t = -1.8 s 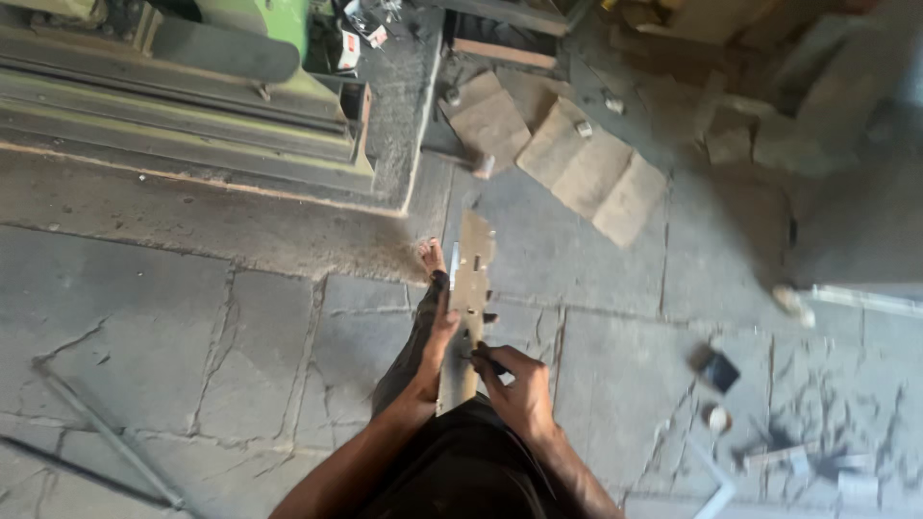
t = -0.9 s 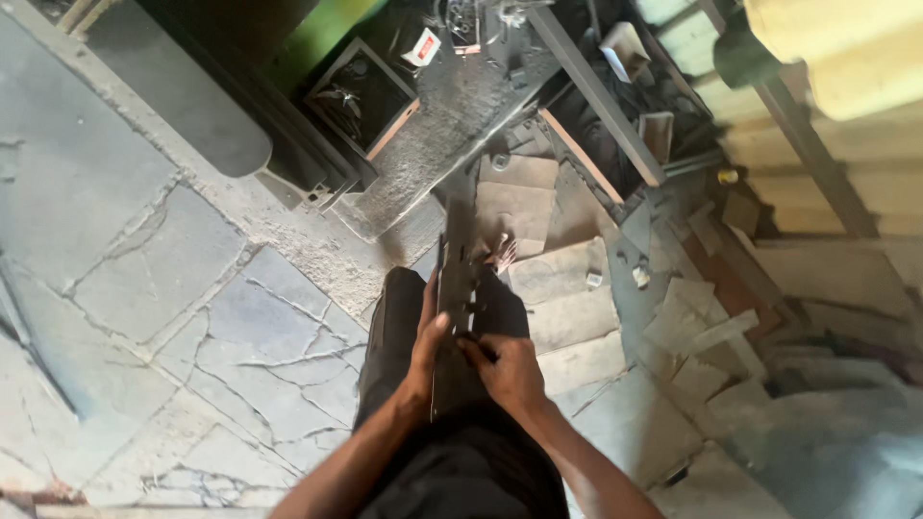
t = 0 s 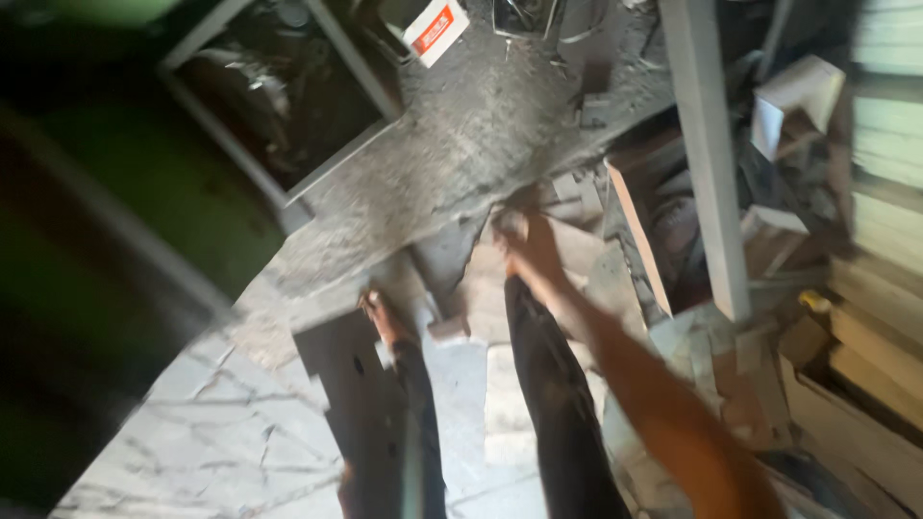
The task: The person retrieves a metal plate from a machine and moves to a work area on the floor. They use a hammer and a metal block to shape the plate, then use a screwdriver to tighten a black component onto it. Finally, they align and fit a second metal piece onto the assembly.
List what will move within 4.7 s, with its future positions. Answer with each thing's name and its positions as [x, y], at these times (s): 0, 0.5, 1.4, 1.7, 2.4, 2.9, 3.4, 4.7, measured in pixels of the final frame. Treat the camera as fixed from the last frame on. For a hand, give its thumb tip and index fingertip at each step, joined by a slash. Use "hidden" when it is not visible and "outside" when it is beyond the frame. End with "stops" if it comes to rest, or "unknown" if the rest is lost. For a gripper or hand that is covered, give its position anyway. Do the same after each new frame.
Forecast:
slotted metal plate with black component: [358, 411] [397, 416] [469, 330] [463, 249] [454, 35] outside outside hidden
left hand: [381, 390]/[366, 377] [376, 300]/[363, 291] [439, 261]/[421, 256] [432, 238]/[434, 225] [472, 159]/outside [625, 80]/outside outside unknown
right hand: [501, 227]/[505, 205] [572, 68]/[586, 68] [557, 182]/[562, 174] [598, 111]/[594, 111] [606, 45]/[603, 26] outside outside outside

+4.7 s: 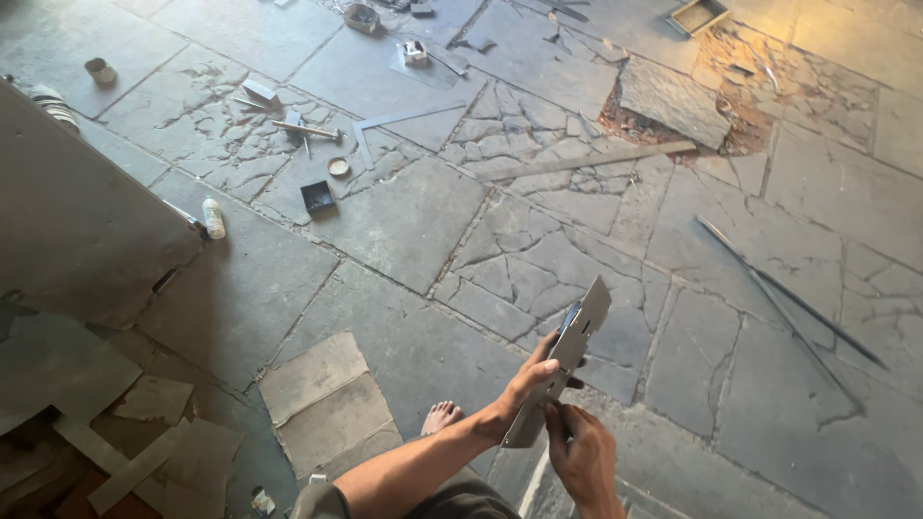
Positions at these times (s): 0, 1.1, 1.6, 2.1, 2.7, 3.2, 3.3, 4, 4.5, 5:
slotted metal plate with black component: [560, 360] [579, 299] [575, 297] [576, 294] [571, 290] [556, 269] [552, 264] [570, 188] [588, 137] [570, 64]
left hand: [553, 363]/[570, 326] [578, 292]/[581, 268] [572, 289]/[575, 267] [574, 288]/[576, 266] [569, 282]/[572, 262] [552, 261]/[557, 246] [547, 252]/[553, 240] [564, 177]/[564, 176] [581, 123]/[584, 124] [564, 50]/[571, 58]
right hand: [548, 409]/[551, 406] [571, 343]/[577, 349] [571, 340]/[574, 339] [571, 341]/[576, 335] [568, 332]/[570, 329] [556, 316]/[560, 308] [551, 306]/[552, 298] [569, 225]/[571, 215] [591, 170]/[592, 163] [572, 90]/[572, 83]

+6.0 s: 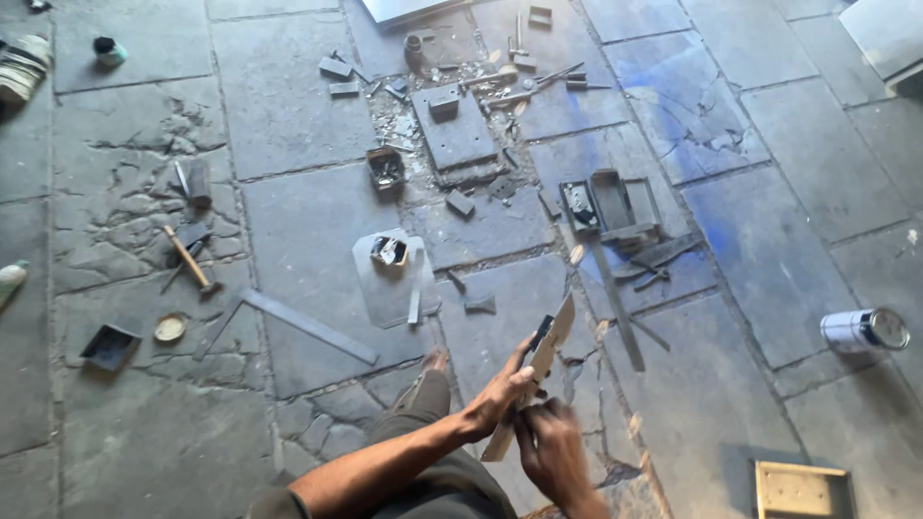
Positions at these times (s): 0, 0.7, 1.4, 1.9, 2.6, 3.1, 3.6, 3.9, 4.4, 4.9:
slotted metal plate with black component: [534, 375] [555, 203] [601, 97] [615, 29] outside outside outside outside outside outside
left hand: [528, 373]/[536, 335] [555, 194]/[551, 173] [602, 95]/[583, 83] [619, 25]/[603, 22] outside outside outside outside outside outside
right hand: [521, 422]/[518, 418] [545, 245]/[548, 252] [609, 131]/[609, 128] [624, 63]/[624, 61] outside outside outside outside outside outside

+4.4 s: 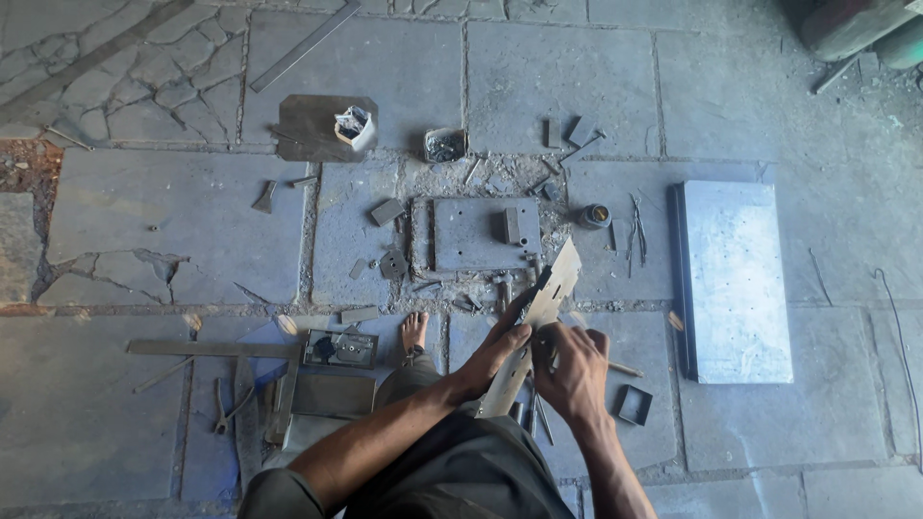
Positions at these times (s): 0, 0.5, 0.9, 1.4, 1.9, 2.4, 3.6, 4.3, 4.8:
left hand: [524, 327]/[533, 291] [521, 325]/[530, 286] [521, 325]/[529, 284] [520, 325]/[529, 284] [520, 333]/[527, 292] [522, 341]/[526, 299] [524, 356]/[525, 306] [522, 353]/[521, 300] [522, 343]/[508, 286]
right hand: [534, 338]/[540, 337] [532, 334]/[536, 331] [532, 338]/[536, 332] [530, 340]/[535, 329] [528, 339]/[524, 335] [528, 339]/[525, 342] [524, 349]/[518, 358] [525, 344]/[519, 343] [546, 346]/[539, 345]

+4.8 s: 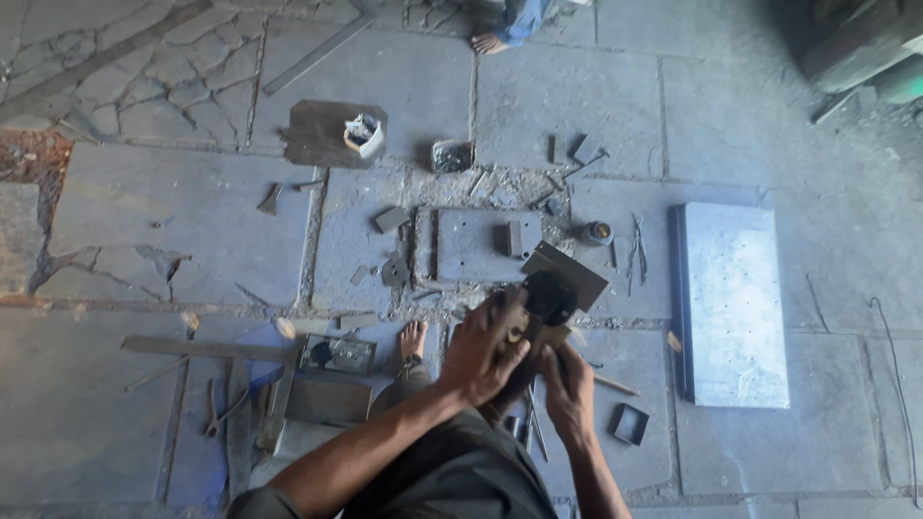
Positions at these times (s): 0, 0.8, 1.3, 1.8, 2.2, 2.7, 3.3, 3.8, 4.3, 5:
slotted metal plate with black component: [537, 320] [540, 344] [532, 332] [519, 331] [511, 314] [484, 271] [474, 265] [490, 267] [494, 270] [497, 271]
ball-peen hammer with pale wooden handle: [512, 299] [512, 299] [512, 299] [512, 299] [512, 299] [512, 299] [512, 299] [527, 311] [539, 322] [509, 262]
short steel bushing: [532, 252] [532, 252] [532, 252] [532, 252] [532, 252] [532, 252] [562, 273] hidden hidden hidden
left hand: [525, 345]/[513, 288] [528, 344]/[538, 330] [517, 336]/[524, 325] [509, 339]/[510, 326] [474, 305]/[494, 294] [482, 272]/[476, 267] [471, 267]/[465, 259] [487, 264]/[470, 258] [490, 265]/[474, 262] [486, 265]/[478, 268]
right hand: [547, 350]/[541, 349] [536, 346]/[522, 361] [518, 353]/[518, 354] [493, 368]/[481, 378] [514, 378]/[500, 361] [539, 318]/[537, 316] [561, 285]/[565, 279] [532, 309]/[536, 302] [543, 364]/[549, 358] [519, 304]/[527, 288]

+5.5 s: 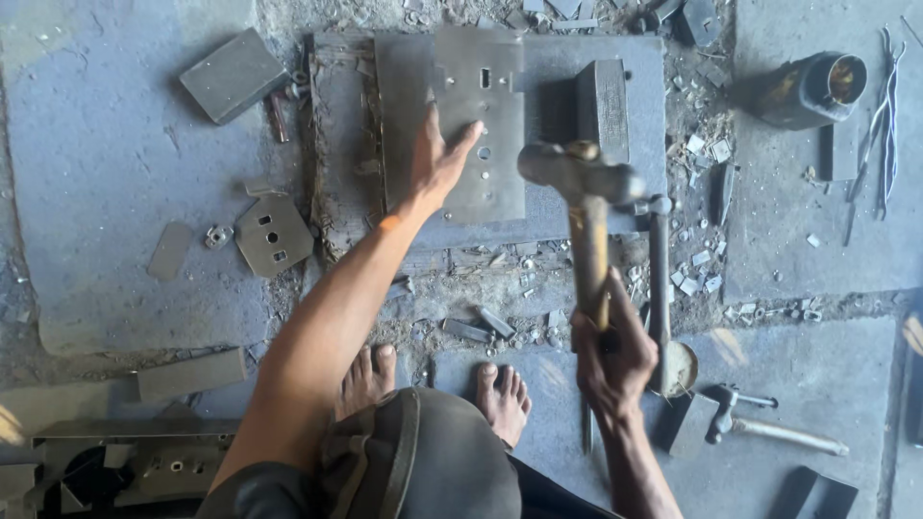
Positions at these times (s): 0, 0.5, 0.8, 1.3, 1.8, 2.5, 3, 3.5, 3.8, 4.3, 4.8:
slotted metal plate with black component: [480, 125] [482, 126] [485, 127] [481, 156] [475, 163] [364, 127] [339, 139] [467, 198] [470, 193] [328, 174] [426, 204]
ball-peen hammer with pale wooden handle: [588, 238] [515, 208] [538, 227] [576, 239] [502, 205] [653, 308] stops
screwdriver with blue shaft: hidden hidden hidden hidden hidden [757, 512] [757, 512] [757, 512] [757, 512] [617, 437] [504, 378]
tapered steel punch: [684, 505] [684, 505] [684, 505] [684, 505] [684, 505] [684, 505] [663, 460] [699, 498] outside [697, 497] [697, 497]
left hand: [480, 126]/[436, 96] [480, 127]/[443, 95] [481, 124]/[440, 95] [462, 145]/[438, 131] [456, 155]/[435, 140] [346, 155]/[323, 131] [330, 203]/[314, 196] [460, 215]/[451, 199] [465, 208]/[450, 189] [366, 190]/[347, 166] [418, 221]/[403, 203]
right hand: [586, 315]/[611, 280] [535, 280]/[552, 243] [544, 284]/[567, 246] [571, 308]/[603, 269] [519, 278]/[533, 240] [571, 366]/[582, 356] [615, 425]/[623, 427] [538, 386]/[545, 382] [526, 389]/[532, 380] [546, 416]/[554, 400] [531, 394]/[537, 360]

